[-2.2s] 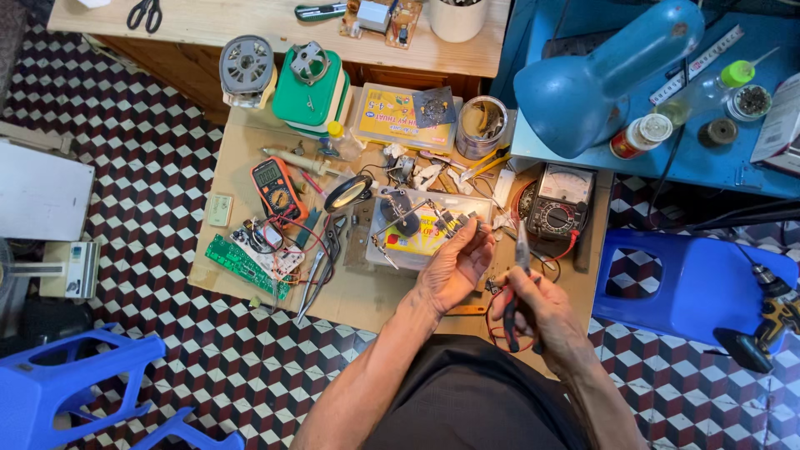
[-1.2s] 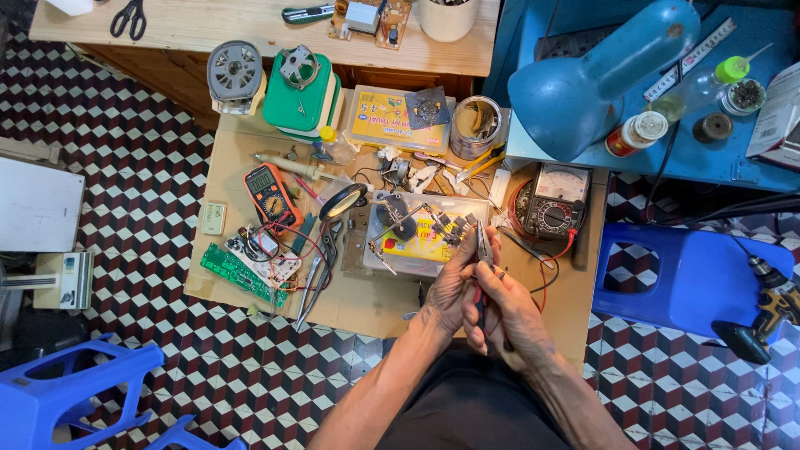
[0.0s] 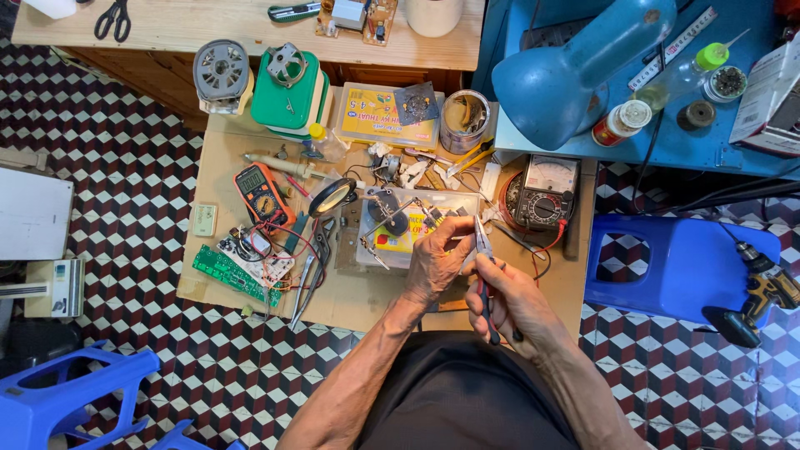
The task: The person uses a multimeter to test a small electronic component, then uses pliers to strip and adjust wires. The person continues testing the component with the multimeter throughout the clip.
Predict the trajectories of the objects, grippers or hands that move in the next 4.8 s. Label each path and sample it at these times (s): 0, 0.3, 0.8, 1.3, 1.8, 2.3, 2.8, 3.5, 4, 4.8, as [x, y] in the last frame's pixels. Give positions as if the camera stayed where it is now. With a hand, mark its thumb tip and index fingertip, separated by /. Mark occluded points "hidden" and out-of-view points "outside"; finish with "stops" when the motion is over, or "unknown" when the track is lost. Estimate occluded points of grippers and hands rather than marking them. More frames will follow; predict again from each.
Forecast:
red and black needle-nose pliers: [486, 275] [484, 275] [485, 273] [511, 285] [521, 268] [500, 257] [501, 258] [518, 254] [509, 243] [507, 255]
small black transistor: [475, 228] [476, 228] [478, 224] [484, 217] [479, 217] [468, 231] [474, 227] [459, 212] [473, 230] [481, 241]
left hand: [477, 237]/[474, 223] [476, 238]/[475, 224] [479, 238]/[476, 222] [479, 229]/[474, 213] [474, 229]/[470, 213] [474, 238]/[473, 222] [463, 229]/[463, 215] [448, 210]/[460, 209] [459, 221]/[468, 229] [469, 228]/[474, 235]
right hand: [488, 258]/[471, 273] [484, 257]/[469, 273] [486, 257]/[478, 274] [512, 278]/[496, 285] [511, 271]/[504, 266] [489, 266]/[488, 256] [489, 261]/[490, 257] [510, 262]/[500, 258] [478, 246]/[487, 237] [480, 257]/[486, 242]

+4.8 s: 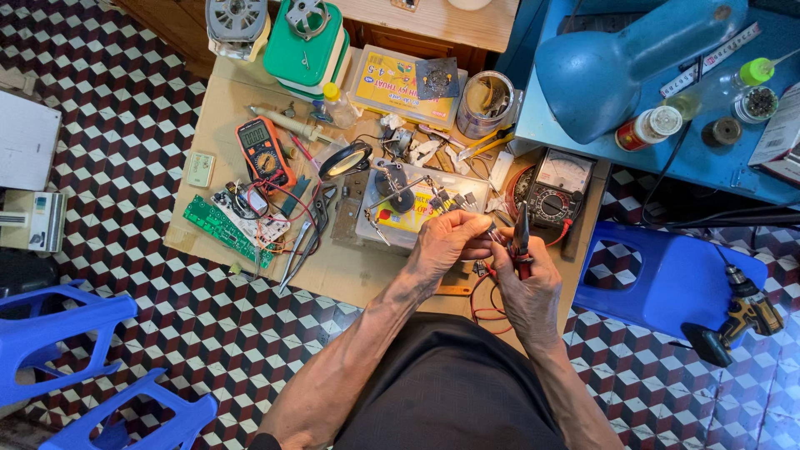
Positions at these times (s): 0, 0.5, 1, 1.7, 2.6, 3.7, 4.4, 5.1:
red and black needle-nose pliers: [521, 250] [521, 245] [520, 247] [514, 268] hidden hidden [512, 282] [512, 282]
small black transistor: [495, 233] [497, 233] [496, 235] [433, 248] [432, 223] stops
black multimeter probe: hidden hidden hidden hidden hidden hidden [394, 325] [398, 282]
left hand: [483, 218]/[487, 225] [486, 217]/[488, 227] [486, 221]/[487, 229] [433, 246]/[435, 238] [424, 204]/[431, 206] [426, 200]/[431, 203] [396, 248]/[413, 255] [404, 284]/[397, 285]
right hand: [494, 248]/[501, 234] [498, 246]/[505, 237] [497, 248]/[500, 238] [507, 265]/[514, 254] [448, 221]/[447, 221] [443, 214]/[443, 216] [502, 220]/[498, 219] [496, 276]/[504, 270]

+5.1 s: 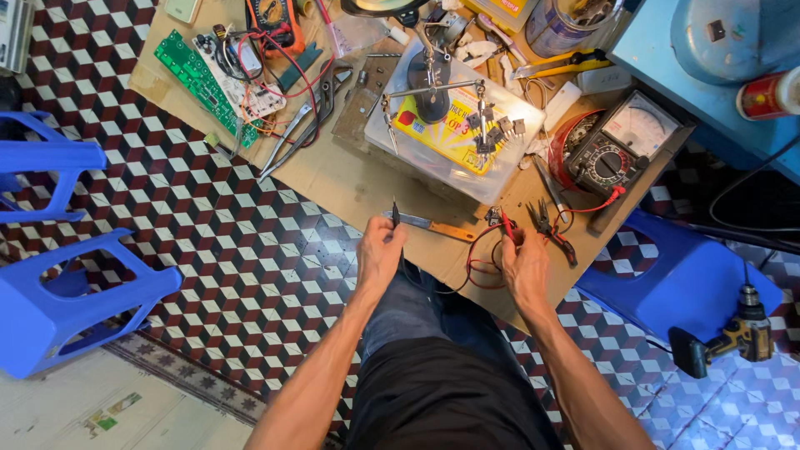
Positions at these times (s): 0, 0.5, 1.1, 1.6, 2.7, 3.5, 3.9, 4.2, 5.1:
red multimeter probe: [509, 229] [527, 239] [498, 209] [490, 207] [478, 206] [474, 202] [471, 205] [472, 204] [483, 219]
black multimeter probe: [396, 225] [431, 218] [436, 235] [442, 223] [445, 211] [451, 200] stops
left hand: [402, 228]/[393, 226] [438, 205]/[448, 201] [449, 204]/[456, 201] [453, 202]/[453, 184] stops
right hand: [505, 240]/[514, 236] [522, 249]/[520, 233] [497, 202]/[494, 189] [492, 203]/[490, 181] [481, 203]/[473, 188] stops

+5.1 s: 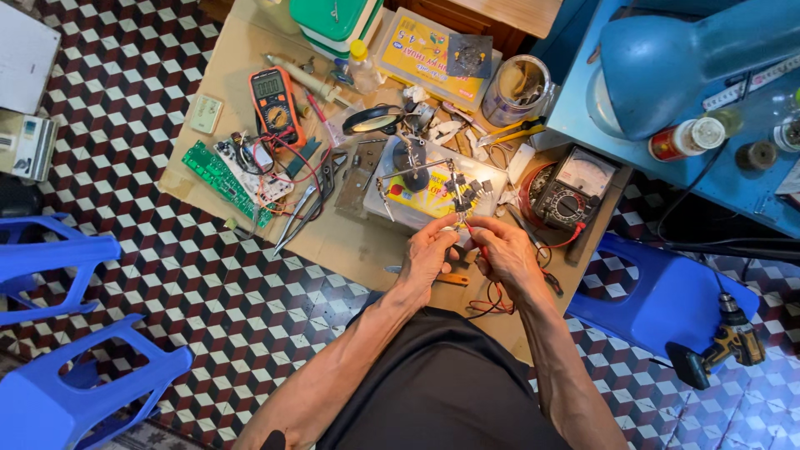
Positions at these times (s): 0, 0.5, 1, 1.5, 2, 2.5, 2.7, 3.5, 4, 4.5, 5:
right hand: [477, 232]/[466, 223] [478, 234]/[468, 224] [478, 233]/[467, 224] [477, 234]/[466, 224] [479, 232]/[471, 219] [475, 235]/[468, 219] [475, 235]/[467, 219] [475, 234]/[468, 220] [473, 231]/[475, 216] [478, 232]/[478, 220] [486, 235]/[482, 224]

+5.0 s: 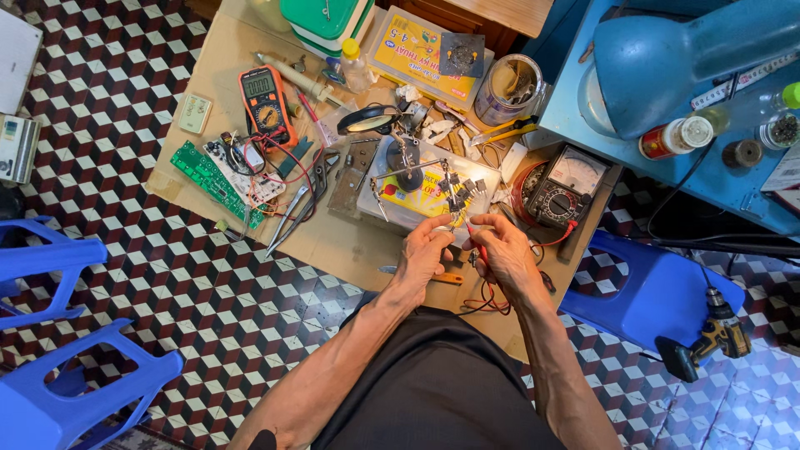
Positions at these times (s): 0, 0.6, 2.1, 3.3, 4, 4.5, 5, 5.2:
red multimeter probe: [482, 251] [476, 249] [479, 231] [469, 230] [467, 231] [468, 232] [464, 252] [464, 258]
black multimeter probe: [445, 238] [445, 237] [449, 246] [453, 257] [451, 260] [437, 263] [454, 270] [459, 255]
left hand: [450, 237]/[451, 220] [450, 238]/[451, 219] [454, 235]/[456, 225] [451, 237]/[460, 227] [449, 238]/[459, 231] [439, 239]/[444, 226] [443, 243]/[448, 238] [440, 248]/[452, 240]
right hand: [477, 234]/[472, 223] [469, 230]/[467, 219] [477, 224]/[476, 213] [466, 223]/[460, 214] [465, 223]/[460, 215] [470, 229]/[461, 220] [457, 248]/[461, 236] [451, 267]/[457, 241]

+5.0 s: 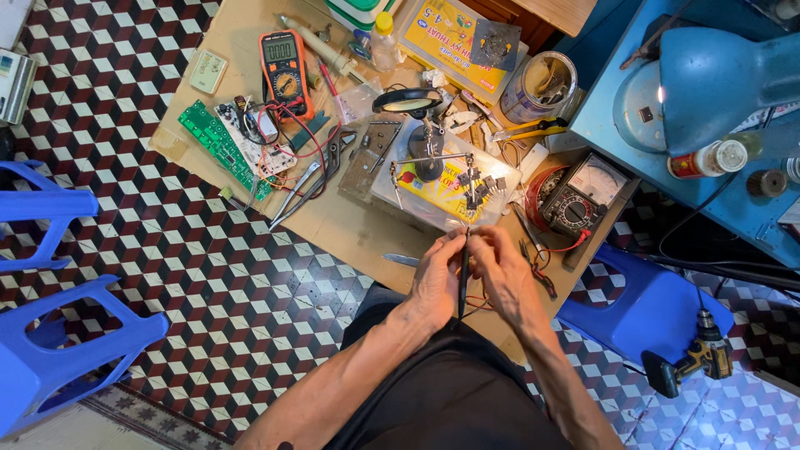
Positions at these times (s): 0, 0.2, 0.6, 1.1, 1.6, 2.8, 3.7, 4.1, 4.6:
red multimeter probe: [479, 250] [480, 256] [470, 252] [451, 251] [449, 248] [450, 250] [451, 249] [452, 251] [450, 264]
black multimeter probe: [464, 266] [473, 252] [492, 264] [496, 218] [486, 221] [487, 223] [489, 225] [491, 233] [493, 234]
right hand: [473, 246]/[477, 233] [466, 264]/[473, 238] [507, 247]/[501, 239] [500, 218]/[488, 207] [488, 226]/[477, 211] [487, 225]/[478, 213] [493, 228]/[483, 213] [495, 231]/[488, 217] [498, 232]/[490, 216]

